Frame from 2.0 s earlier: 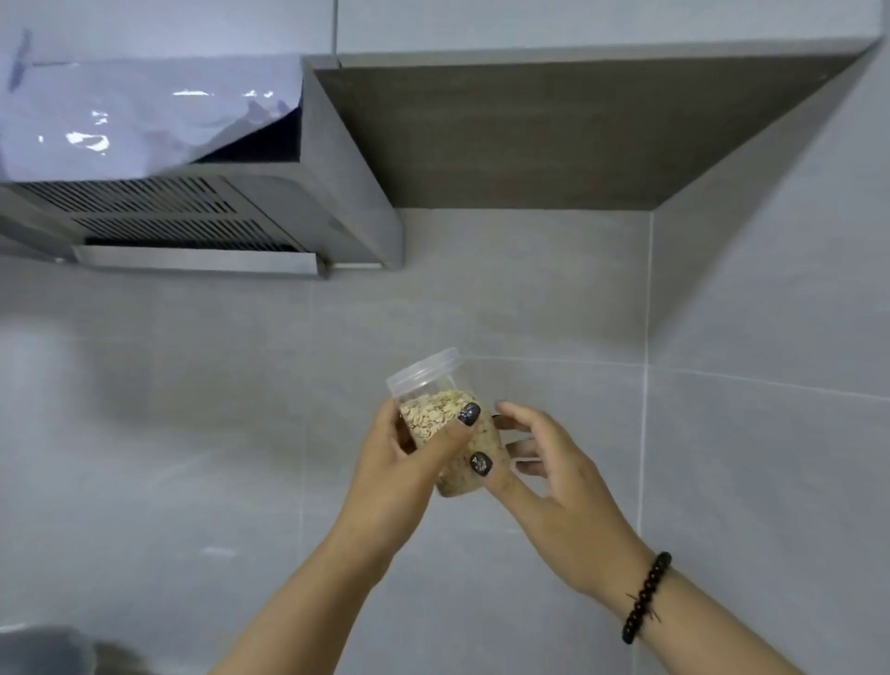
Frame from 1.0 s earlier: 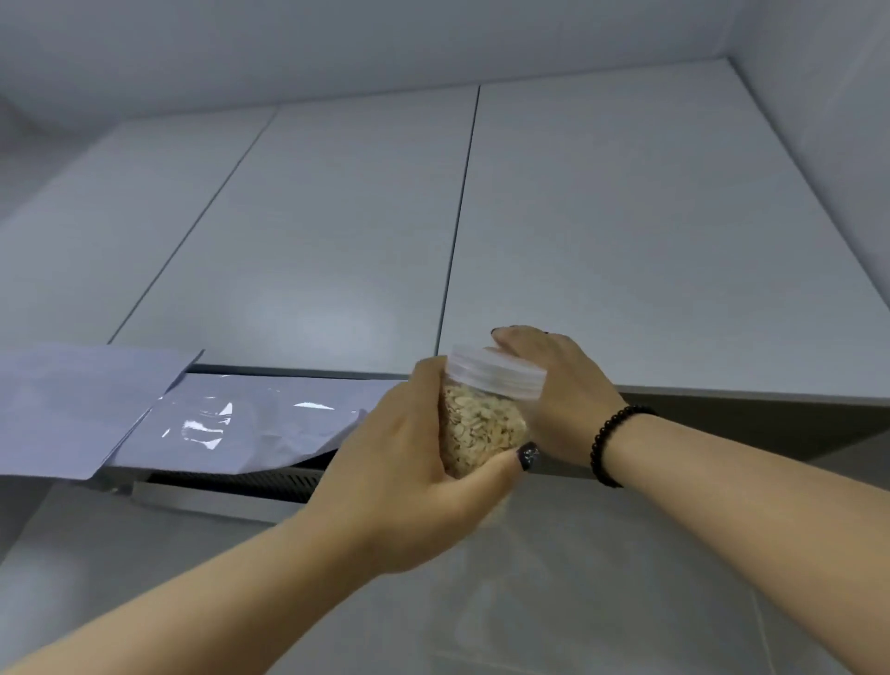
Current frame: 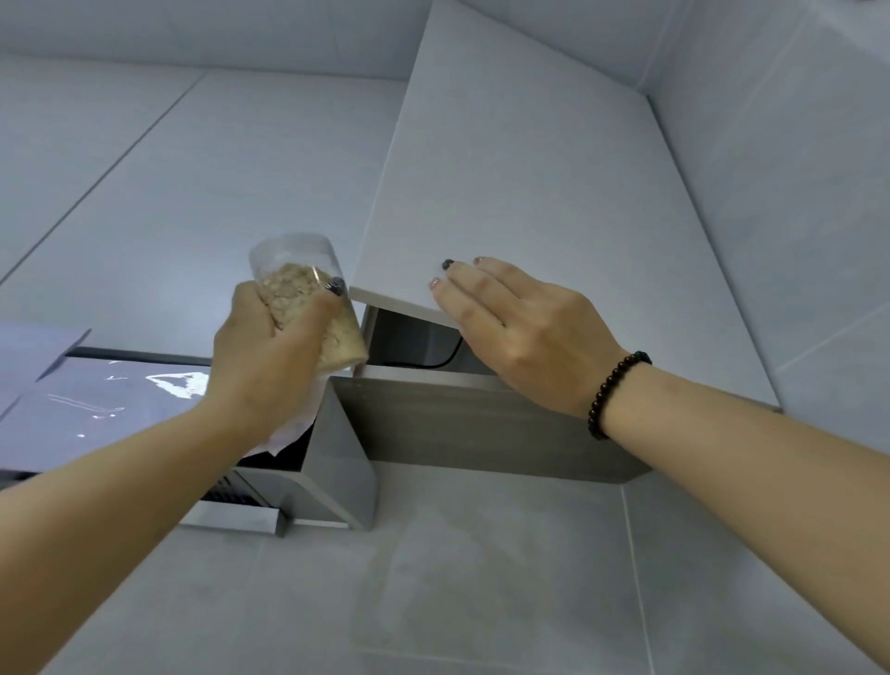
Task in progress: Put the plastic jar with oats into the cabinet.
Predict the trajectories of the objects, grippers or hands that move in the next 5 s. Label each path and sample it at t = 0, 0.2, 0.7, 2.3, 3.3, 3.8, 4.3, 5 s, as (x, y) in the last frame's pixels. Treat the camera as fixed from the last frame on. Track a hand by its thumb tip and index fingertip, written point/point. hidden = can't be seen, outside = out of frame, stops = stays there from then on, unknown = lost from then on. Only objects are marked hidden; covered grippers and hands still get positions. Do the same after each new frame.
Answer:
clear plastic jar of oats: (309, 306) (324, 306) (473, 306) (802, 302) (660, 324) (643, 346) (628, 365) (649, 394)
white cabinet door: (542, 209) (540, 211) (547, 178) outside (821, 217) stops
left hand: (323, 283)/(298, 296) (333, 279)/(324, 296) (493, 268)/(462, 258) (870, 276)/(760, 270) (592, 352)/(566, 338) (595, 362)/(546, 391) (592, 363)/(543, 393) (559, 481)/(561, 439)
right hand: (480, 301)/(444, 276) (531, 316)/(489, 289) (554, 293)/(519, 253) outside (643, 343)/(677, 315) unknown

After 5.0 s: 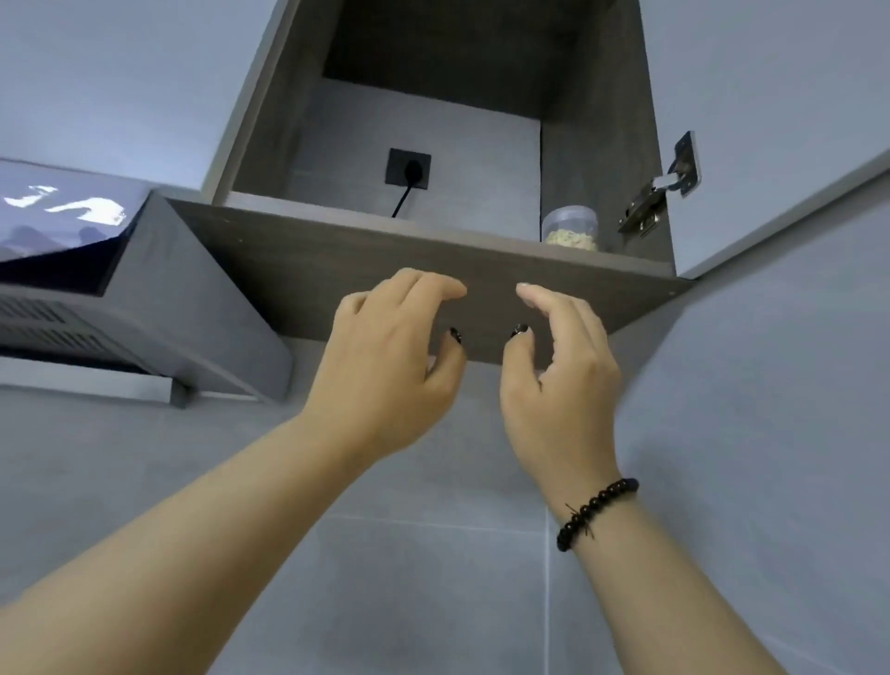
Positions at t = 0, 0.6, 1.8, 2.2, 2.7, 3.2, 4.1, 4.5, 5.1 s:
clear plastic jar of oats: hidden hidden outside outside outside (490, 668) (570, 227) (558, 169) (514, 201)
left hand: (452, 333)/(464, 289) outside outside outside outside (550, 630)/(496, 501) (518, 202)/(496, 254) (495, 242)/(493, 240) (488, 258)/(488, 242)
right hand: (525, 330)/(515, 290) outside outside outside outside outside/(506, 563) (549, 209)/(584, 210) (548, 132)/(573, 160) (488, 218)/(535, 207)

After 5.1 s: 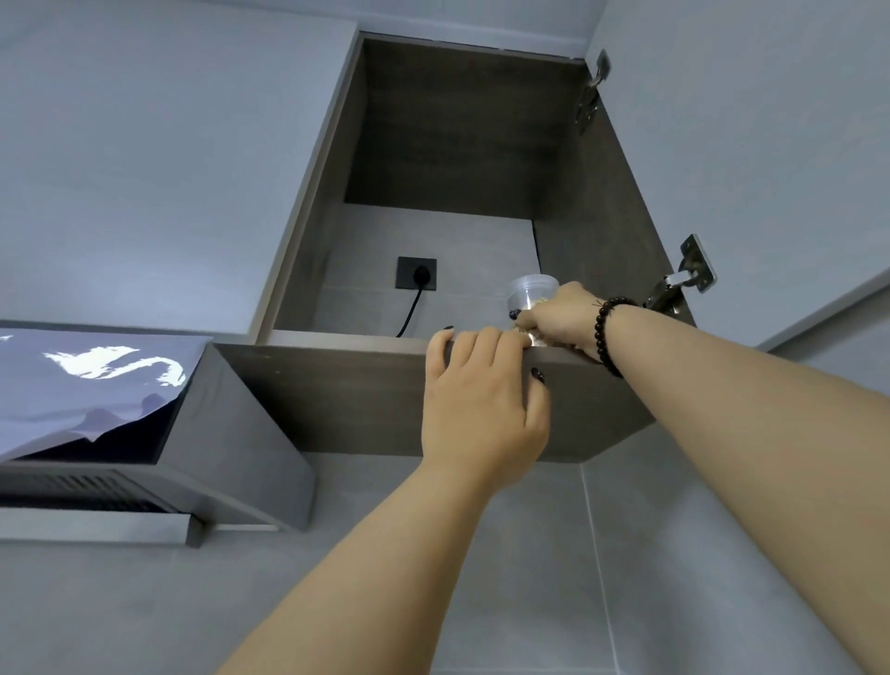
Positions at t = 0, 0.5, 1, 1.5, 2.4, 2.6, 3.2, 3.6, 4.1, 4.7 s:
clear plastic jar of oats: (534, 308) (525, 321) (527, 323) (535, 326) stops
left hand: (528, 373)/(522, 355) (527, 378)/(523, 352) (528, 383)/(524, 351) (535, 421)/(531, 364) outside unknown
right hand: (511, 325)/(552, 309) (512, 339)/(542, 349) (514, 322)/(561, 326) (605, 367)/(586, 352) outside outside unknown

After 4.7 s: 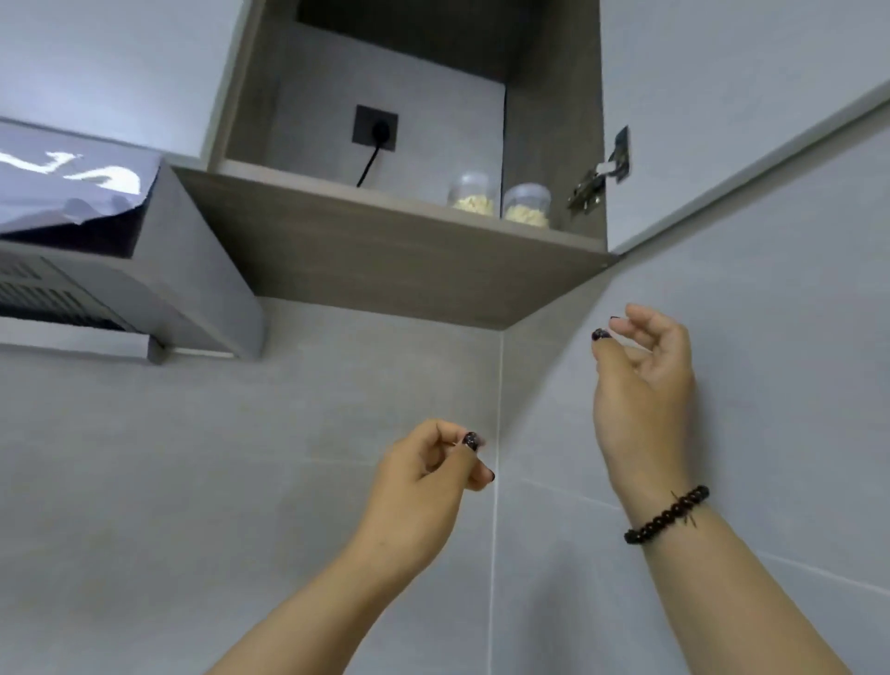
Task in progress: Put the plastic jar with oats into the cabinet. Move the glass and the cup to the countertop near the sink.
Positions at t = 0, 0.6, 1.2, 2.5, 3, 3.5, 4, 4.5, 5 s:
white cabinet door: (730, 90) outside outside outside (442, 32) (442, 83) (459, 63) (424, 230) hidden
left hand: (469, 441)/(484, 445) (509, 279)/(525, 285) (638, 179)/(594, 106) (266, 172)/outside (263, 249)/(236, 110) (300, 276)/(250, 152) (280, 281)/(270, 180) (314, 548)/(328, 547) outside
right hand: (603, 333)/(624, 308) (672, 215)/(753, 168) (633, 246)/(748, 166) (436, 253)/(451, 143) (370, 257)/(380, 151) (376, 280)/(373, 183) (368, 297)/(364, 205) (405, 526)/(407, 529) outside

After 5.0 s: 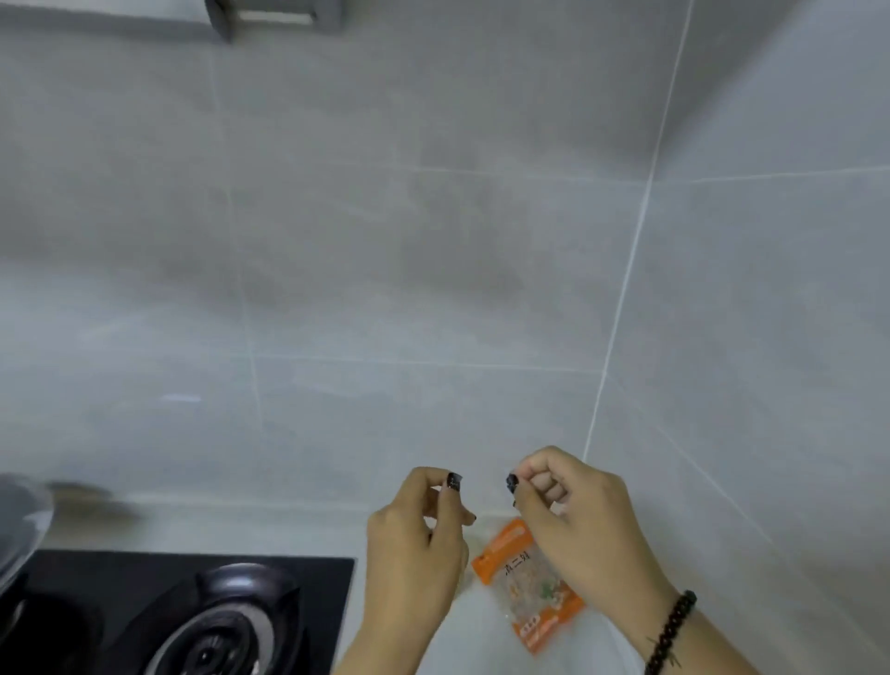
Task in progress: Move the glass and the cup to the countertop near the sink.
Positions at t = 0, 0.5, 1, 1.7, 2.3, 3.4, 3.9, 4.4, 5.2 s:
clear glass mug with handle: hidden (393, 526) (389, 524) (385, 512) outside stops
clear plastic spoon: hidden hidden hidden hidden outside (476, 622) outside outside outside
left hand: (452, 482)/(466, 487) (395, 587)/(400, 576) (395, 557)/(391, 574) (379, 545)/(399, 549) outside outside outside (324, 659)/outside (463, 591)/(438, 524)
right hand: (517, 485)/(511, 492) (548, 598)/(540, 598) (535, 636)/(523, 631) outside outside (435, 655)/(433, 660) outside outside (576, 674)/(574, 668)

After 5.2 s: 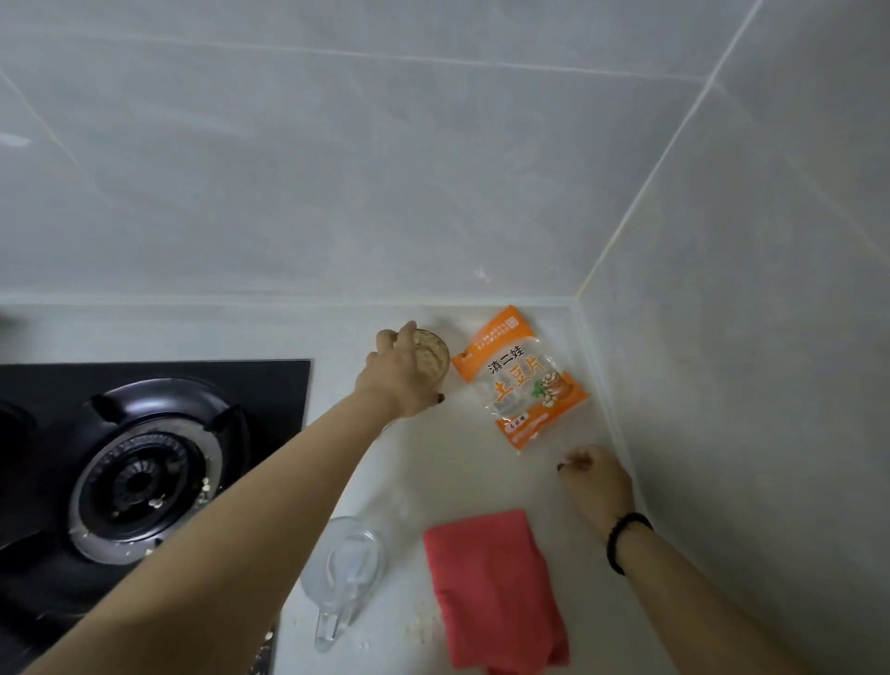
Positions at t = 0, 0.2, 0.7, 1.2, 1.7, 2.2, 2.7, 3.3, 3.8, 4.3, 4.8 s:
clear glass mug with handle: (343, 568) (343, 568) (343, 568) (343, 568) (343, 568) (343, 568) (343, 568) (343, 568) (347, 565) (337, 619) outside
amber textured glass cup: (424, 360) (421, 366) (422, 415) (459, 518) (475, 610) (424, 662) outside (488, 611) (456, 601) (444, 656) outside
clear plastic spoon: hidden hidden hidden (632, 448) (505, 598) (428, 674) outside (507, 614) (475, 598) (469, 652) outside
left hand: (444, 398)/(411, 323) (440, 400)/(411, 330) (469, 461)/(403, 356) (501, 574)/(430, 447) outside/(435, 525) outside/(371, 554) outside/(327, 605) (371, 625)/(327, 537) (330, 603)/(343, 617) (315, 640)/outside outside
right hand: (564, 469)/(562, 461) (558, 449)/(572, 435) (548, 465)/(569, 444) (602, 472)/(624, 452) (535, 578)/(553, 541) outside/(437, 575) outside/(379, 611) outside/(490, 546) outside/(448, 540) outside/(429, 585) outside

